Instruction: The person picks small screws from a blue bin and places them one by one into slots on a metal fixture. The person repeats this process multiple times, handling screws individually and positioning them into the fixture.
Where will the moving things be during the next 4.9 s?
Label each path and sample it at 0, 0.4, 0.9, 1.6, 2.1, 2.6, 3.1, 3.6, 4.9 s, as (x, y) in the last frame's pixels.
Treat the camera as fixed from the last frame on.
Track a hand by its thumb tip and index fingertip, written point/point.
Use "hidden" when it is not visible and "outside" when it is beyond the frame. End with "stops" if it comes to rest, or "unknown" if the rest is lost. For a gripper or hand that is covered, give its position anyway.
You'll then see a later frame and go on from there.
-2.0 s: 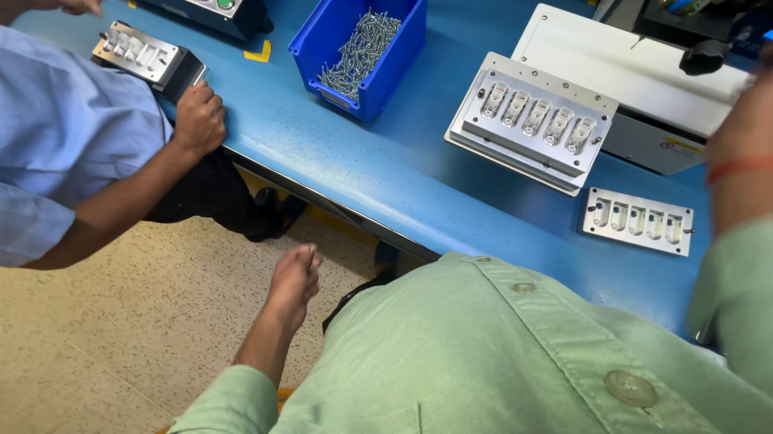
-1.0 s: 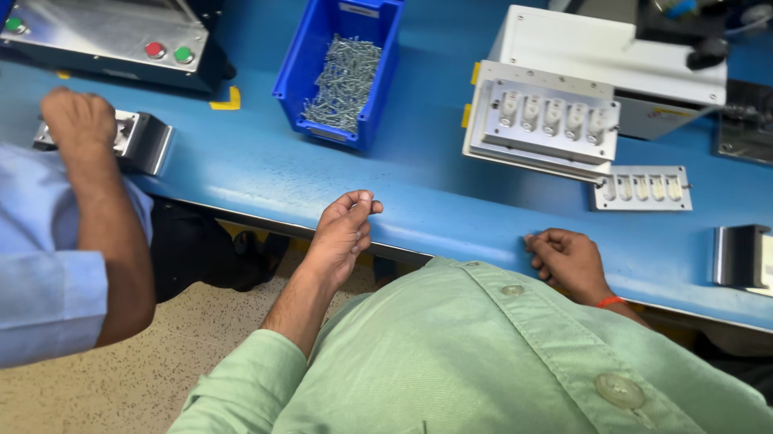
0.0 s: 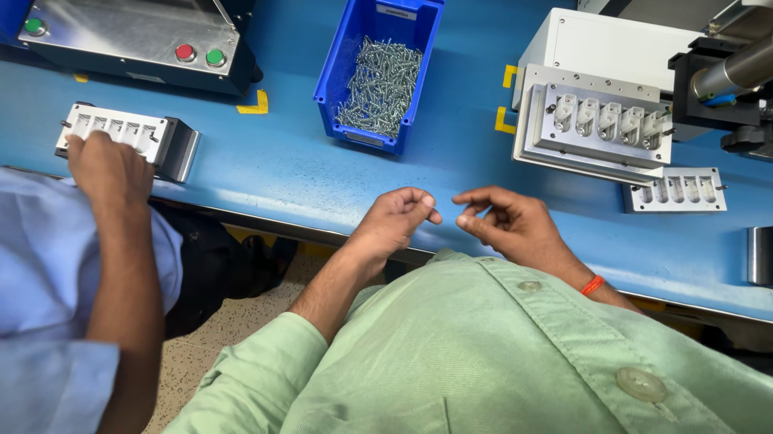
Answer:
empty five-slot metal plate: (115, 130) (115, 130) (115, 130) (441, 196) (487, 201) (624, 199) (709, 186) outside outside
empty five-slot metal plate: (676, 190) (676, 190) (676, 190) (676, 190) (676, 190) (729, 194) outside outside outside
handful of small screws: (432, 206) (446, 211) (471, 218) (408, 247) (443, 233) (477, 224) (486, 226) (532, 212) (552, 192)
left hand: (432, 200)/(435, 210) (448, 208)/(451, 216) (473, 209)/(475, 221) (406, 241)/(414, 253) (442, 226)/(447, 235) (477, 216)/(481, 227) (484, 221)/(484, 226) (532, 209)/(532, 213) (600, 189)/(590, 192)
right hand: (463, 223)/(458, 206) (456, 218)/(451, 207) (486, 223)/(480, 219) (467, 238)/(467, 202) (518, 233)/(510, 207) (619, 222)/(622, 194) (686, 215)/(690, 186) (703, 243)/(698, 228) (621, 205)/(614, 197)

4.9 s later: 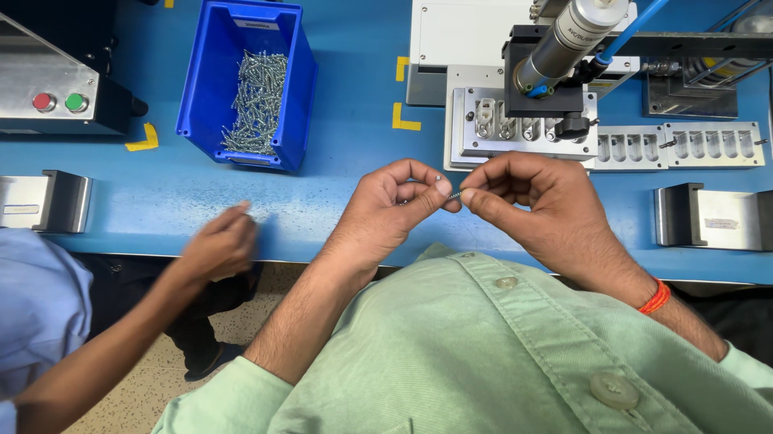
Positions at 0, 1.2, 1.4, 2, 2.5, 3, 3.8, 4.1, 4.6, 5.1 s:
handful of small screws: (407, 197) (405, 201) (406, 200) (406, 202) (403, 201) (402, 197) hidden hidden (416, 188) (385, 222)
small silver screw: (454, 197) (457, 188) (457, 189) (455, 188) (458, 193) (457, 177) (527, 92) (507, 106) hidden hidden
small silver screw: hidden hidden hidden hidden hidden hidden hidden hidden (462, 165) (499, 97)
left hand: (449, 187)/(448, 189) (452, 185)/(460, 191) (453, 183)/(459, 189) (453, 185)/(459, 191) (450, 182)/(457, 186) (448, 177)/(456, 181) (369, 182)/(385, 178) (386, 182)/(401, 182) (464, 178)/(468, 190) (390, 206)/(392, 183)
right hand: (469, 201)/(467, 192) (466, 196)/(461, 194) (465, 197)/(462, 197) (466, 196)/(459, 197) (470, 195)/(459, 190) (473, 190)/(468, 177) (540, 93)/(538, 82) (515, 104)/(515, 93) (474, 174)/(470, 156) (508, 95)/(513, 92)

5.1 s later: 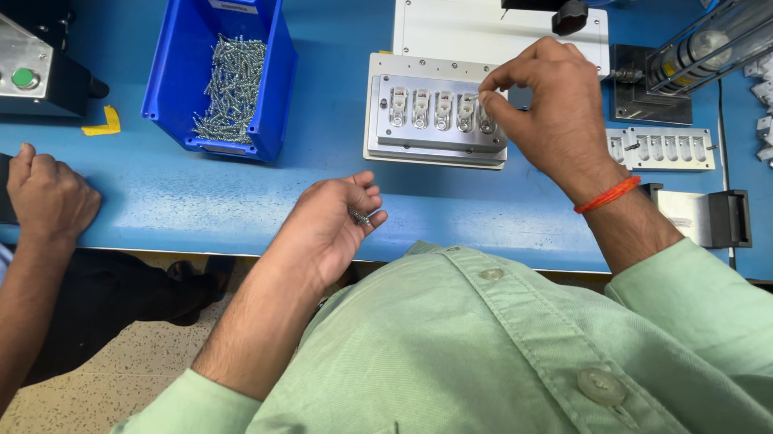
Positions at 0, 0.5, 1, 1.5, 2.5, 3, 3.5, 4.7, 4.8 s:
handful of small screws: (364, 217) (360, 204) (378, 194) (399, 183) (409, 135) (395, 152) (395, 152) (420, 141) (428, 133)
small silver screw: hidden hidden hidden (402, 180) (453, 90) (449, 99) (451, 98) hidden hidden
left hand: (368, 201)/(371, 178) (367, 195)/(374, 161) (398, 193)/(414, 130) (410, 188)/(420, 123) (415, 146)/(431, 132) (402, 164)/(406, 155) (412, 165)/(406, 156) (437, 144)/(420, 136) (430, 141)/(423, 133)
right hand: (486, 95)/(490, 92) (445, 111)/(447, 93) (401, 187)/(403, 171) (412, 182)/(410, 167) (467, 92)/(470, 84) (454, 104)/(457, 91) (459, 99)/(464, 91) (432, 133)/(441, 127) (439, 130)/(440, 127)

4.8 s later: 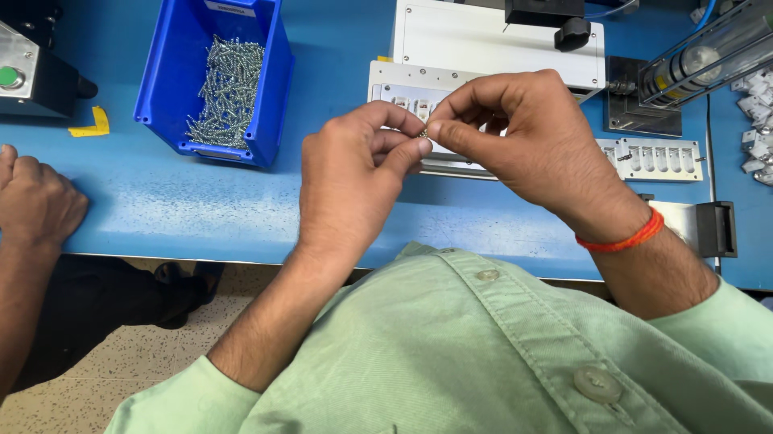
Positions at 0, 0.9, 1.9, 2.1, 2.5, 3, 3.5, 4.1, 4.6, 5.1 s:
metal fixture holding five white parts: (432, 108) (432, 108) (432, 108) (432, 108) (432, 108) (432, 108) (428, 117) (378, 65) (189, 80) (201, 72)
small silver screw: (425, 130) (421, 111) hidden hidden hidden hidden hidden hidden hidden hidden
small silver screw: hidden (383, 137) (408, 99) (403, 102) (404, 101) (395, 104) hidden hidden hidden hidden
left hand: (423, 143)/(416, 135) (380, 140)/(396, 146) (340, 162)/(352, 162) (339, 161)/(352, 161) (342, 161)/(354, 161) (341, 171)/(353, 167) (364, 162)/(366, 154) (369, 144)/(362, 127) (190, 87)/(198, 78) (193, 80)/(199, 74)
right hand: (433, 132)/(434, 129) (416, 111)/(414, 94) (418, 95)/(417, 85) (411, 104)/(413, 96) (414, 106)/(414, 95) (424, 151)/(428, 78) (447, 158)/(439, 78) (402, 123)/(407, 35) (302, 160)/(275, 64) (509, 207)/(505, 175)

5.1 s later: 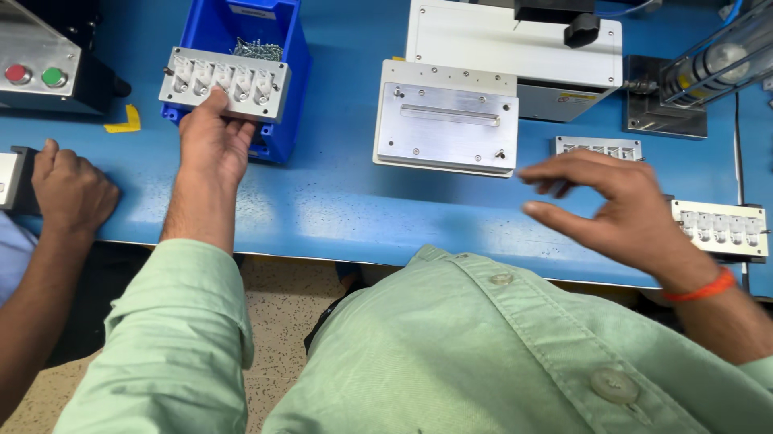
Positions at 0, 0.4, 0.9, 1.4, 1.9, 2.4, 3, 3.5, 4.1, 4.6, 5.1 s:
metal fixture holding five white parts: (225, 83) (223, 64) stops
metal fixture holding five white parts: (719, 229) (719, 229) (734, 209) (476, 127) (483, 127) (477, 100) stops
handful of small screws: hidden hidden hidden hidden hidden hidden hidden hidden (231, 94) (224, 92) (210, 117)
left hand: (217, 89)/(222, 82) (203, 103)/(194, 114) (337, 200)/(322, 176) (401, 209)/(381, 130) (411, 214)/(401, 139) (409, 218)/(394, 166) (267, 153)/(270, 152) (222, 68)/(231, 72) (236, 97)/(235, 86) (205, 89)/(207, 84) (208, 91)/(201, 112)
right hand: (533, 217)/(529, 184) (690, 257)/(707, 175) (691, 246)/(695, 179) (444, 160)/(445, 82) (443, 167)/(448, 80) unknown

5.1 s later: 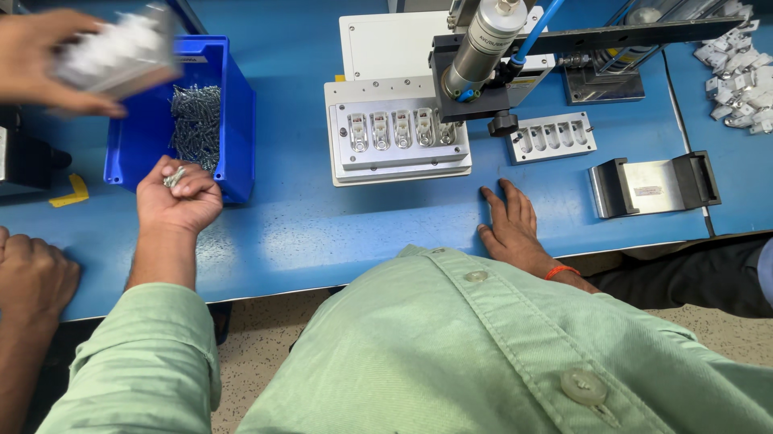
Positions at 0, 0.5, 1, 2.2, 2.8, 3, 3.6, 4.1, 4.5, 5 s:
handful of small screws: (174, 177) (170, 155) hidden (185, 140) (189, 135) (223, 138) (374, 196) (407, 231) (462, 254) (443, 240)
small silver screw: hidden hidden hidden hidden hidden hidden (388, 205) (434, 199) (498, 212) (538, 123)
left hand: (167, 152)/(164, 175) (161, 129)/(171, 144) (218, 168)/(200, 168) (184, 143)/(188, 130) (183, 127)/(182, 109) (219, 131)/(220, 107) (376, 187)/(386, 164) (406, 193)/(424, 199) (468, 215)/(481, 213) (453, 235)/(451, 203)
right hand: (482, 227)/(486, 189) (482, 228)/(486, 190) (483, 230)/(487, 191) (492, 232)/(494, 191) (482, 242)/(485, 216) (433, 240)/(428, 237) (398, 203)/(404, 202) (449, 203)/(447, 187) (526, 196)/(522, 180) (545, 117)/(545, 111)

